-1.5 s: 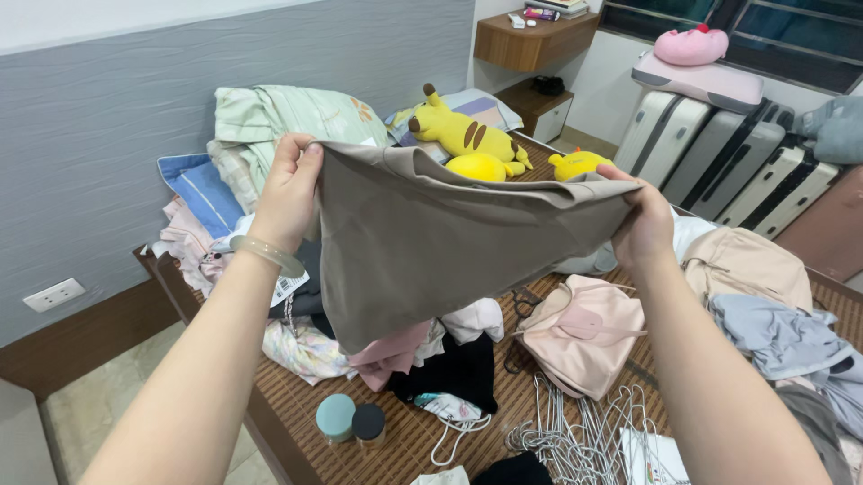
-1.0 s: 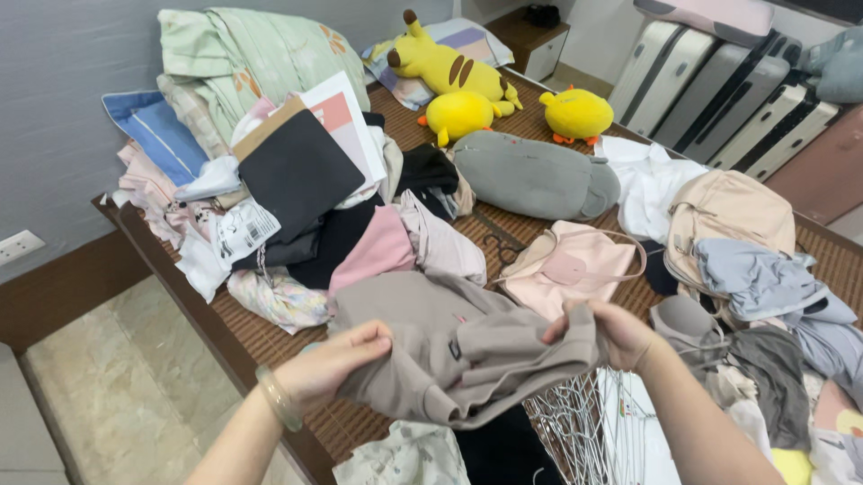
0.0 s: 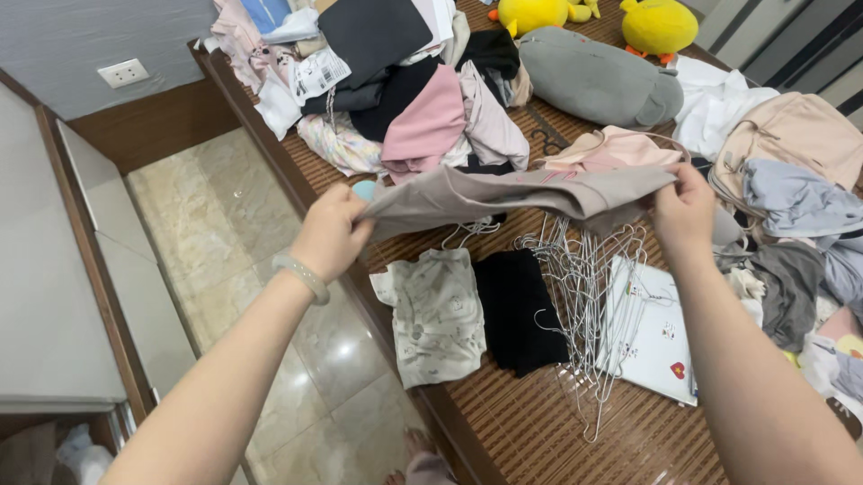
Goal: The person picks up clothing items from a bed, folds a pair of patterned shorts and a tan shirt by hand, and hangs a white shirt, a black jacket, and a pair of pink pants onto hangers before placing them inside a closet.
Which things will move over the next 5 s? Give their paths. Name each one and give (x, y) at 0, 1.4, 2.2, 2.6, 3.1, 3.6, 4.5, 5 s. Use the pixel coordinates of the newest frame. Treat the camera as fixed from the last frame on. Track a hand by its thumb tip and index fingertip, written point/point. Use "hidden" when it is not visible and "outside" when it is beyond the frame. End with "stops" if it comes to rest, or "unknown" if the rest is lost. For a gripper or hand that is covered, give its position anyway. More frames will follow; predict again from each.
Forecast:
tan shirt: (519, 199) (617, 173) (503, 372) (483, 336) (479, 329) (494, 332) (566, 475) outside
left hand: (372, 221)/(372, 214) outside/(453, 1) (472, 417)/(465, 427) (414, 331)/(398, 330) (423, 385)/(418, 380) (435, 357)/(429, 355) outside outside
right hand: (658, 173)/(649, 177) outside/(832, 36) (561, 397)/(548, 400) (547, 330)/(560, 319) (546, 370)/(547, 372) (571, 330)/(566, 331) outside outside

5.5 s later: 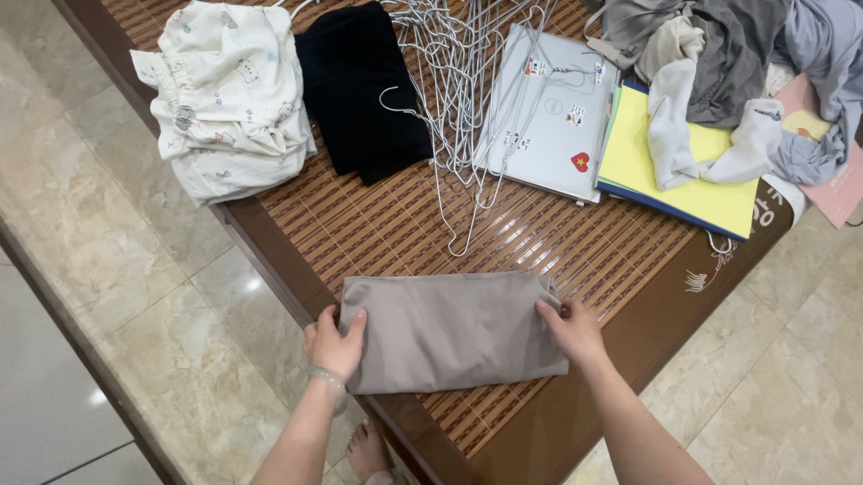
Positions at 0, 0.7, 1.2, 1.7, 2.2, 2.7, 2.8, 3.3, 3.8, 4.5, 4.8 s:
tan shirt: (454, 331) (458, 330) (456, 329) (462, 327) (466, 262) (462, 305) (458, 306) (454, 311) (496, 311) (518, 310) (524, 313)
left hand: (362, 314)/(333, 308) (359, 295)/(346, 292) (423, 322)/(407, 285) (379, 302)/(346, 288) (363, 293)/(357, 281) (392, 338)/(375, 297) (416, 337)/(399, 296) (376, 320)/(345, 318) (478, 327)/(459, 322) (570, 347)/(562, 334) (531, 354)/(500, 297)
right hand: (541, 304)/(561, 300) (546, 292)/(553, 298) (487, 309)/(496, 271) (538, 302)/(556, 290) (569, 271)/(569, 253) (540, 319)/(557, 290) (500, 327)/(517, 283) (481, 345)/(472, 308) (552, 311)/(581, 289) (578, 298)/(579, 289) (559, 307)/(552, 307)

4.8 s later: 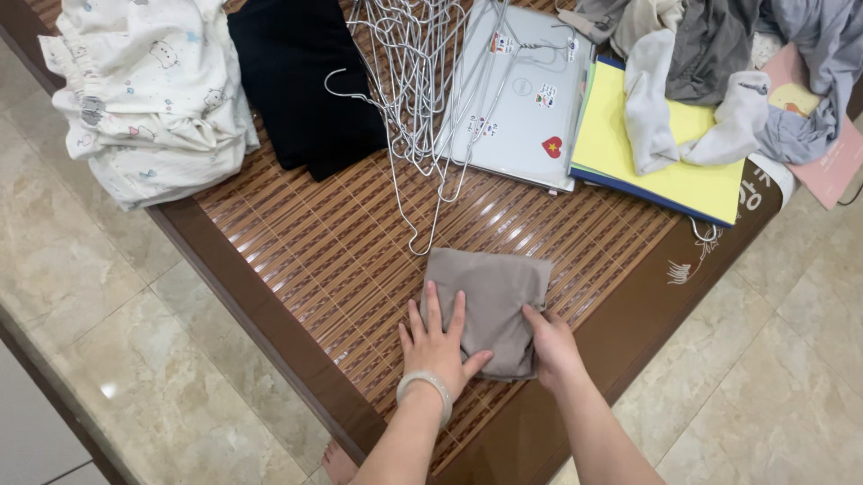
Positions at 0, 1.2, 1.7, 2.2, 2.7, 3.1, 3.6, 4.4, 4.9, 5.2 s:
tan shirt: (485, 310) (96, 207) outside outside (44, 79) (59, 102) (25, 83) stops
left hand: (488, 357)/(457, 292) (88, 211)/(135, 215) (44, 126)/(19, 112) (144, 131)/(127, 82) (137, 147)/(115, 101) (150, 155)/(131, 113) (101, 245)/(86, 168) (19, 52)/(39, 46) outside outside
right hand: (526, 304)/(522, 304) (251, 225)/(263, 220) (176, 117)/(205, 63) (85, 86)/(114, 52) (143, 141)/(153, 89) (159, 146)/(168, 103) (162, 210)/(183, 121) (71, 58)/(113, 57) outside outside

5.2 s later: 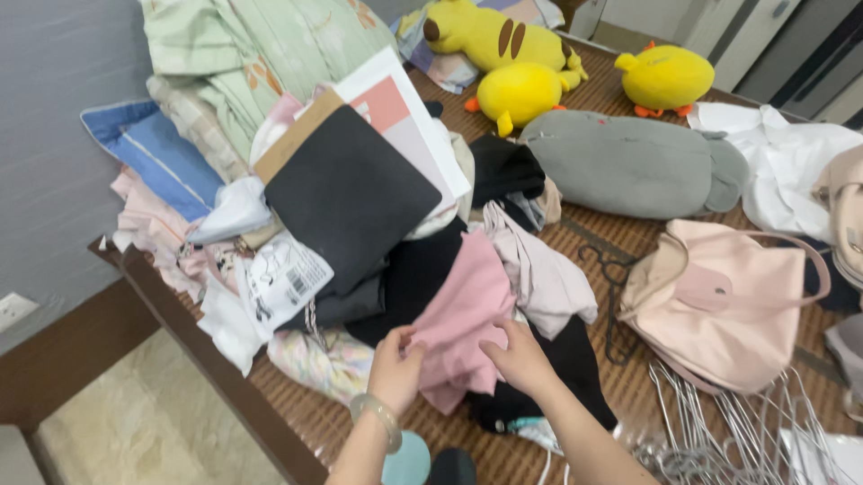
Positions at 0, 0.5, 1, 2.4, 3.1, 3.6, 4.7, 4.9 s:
pale pink drawstring pants: (539, 273) (539, 273) (539, 273) (331, 472) outside outside hidden outside
bright pink garment: (461, 317) (469, 323) (486, 312) (518, 339) stops
left hand: (421, 346)/(413, 330) (427, 311)/(414, 296) (494, 312)/(496, 278) unknown
right hand: (483, 343)/(496, 319) (473, 312)/(476, 266) (505, 284)/(515, 261) unknown

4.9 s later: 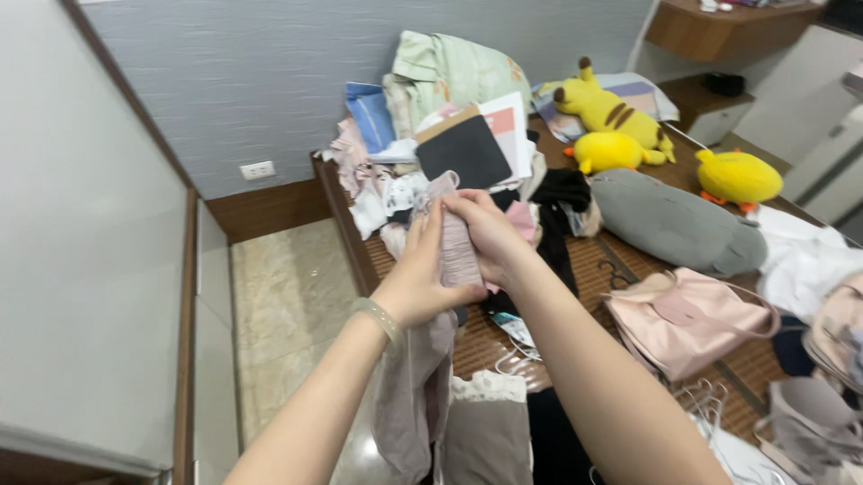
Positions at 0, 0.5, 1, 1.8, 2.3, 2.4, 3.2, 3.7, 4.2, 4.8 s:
pale pink drawstring pants: (425, 337) (497, 335) (502, 404) (555, 419) (517, 405) (515, 405) (450, 333) (293, 352) (80, 413) outside
silver wire hanger: hidden hidden hidden outside (726, 461) (708, 441) (538, 205) (328, 212) (24, 219) outside
left hand: (474, 288)/(436, 199) (575, 299)/(538, 235) (631, 366)/(628, 357) (634, 407)/(631, 399) (595, 374)/(590, 378) (587, 367)/(579, 370) (431, 227)/(435, 215) (74, 293)/(94, 277) outside outside
right hand: (451, 198)/(449, 194) (595, 263)/(547, 252) (668, 421)/(652, 420) outside (696, 472)/(723, 464) (702, 437)/(723, 438) (584, 193)/(578, 236) (313, 205)/(358, 228) outside/(98, 224) outside

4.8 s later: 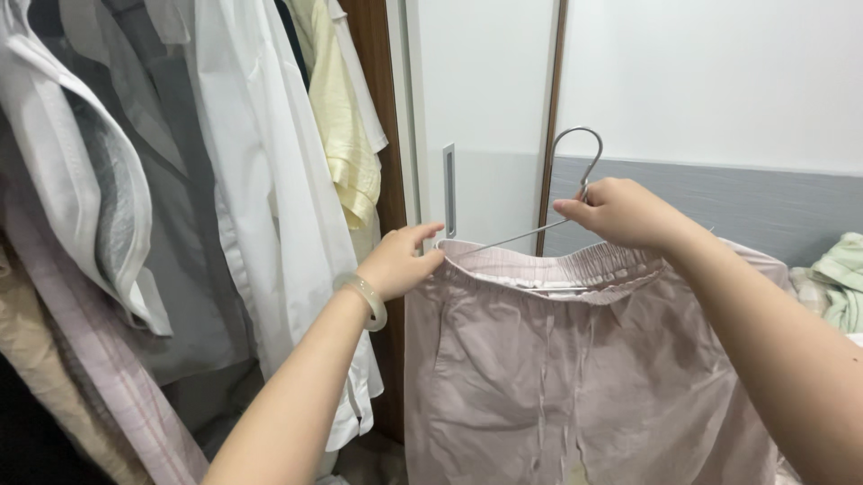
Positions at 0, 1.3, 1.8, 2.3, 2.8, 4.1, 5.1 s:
pale pink drawstring pants: (580, 364) (501, 262) (443, 186) (307, 96) (253, 71) (281, 90) (293, 151)
silver wire hanger: (577, 226) (441, 126) (292, 13) outside outside outside outside
left hand: (444, 251)/(441, 222) (380, 178)/(367, 179) (230, 82)/(217, 76) (130, 11)/outside outside (161, 8)/outside (341, 203)/(315, 197)
right hand: (557, 206)/(579, 215) (562, 134)/(559, 140) (537, 31)/(527, 32) outside outside outside (383, 281)/(384, 263)

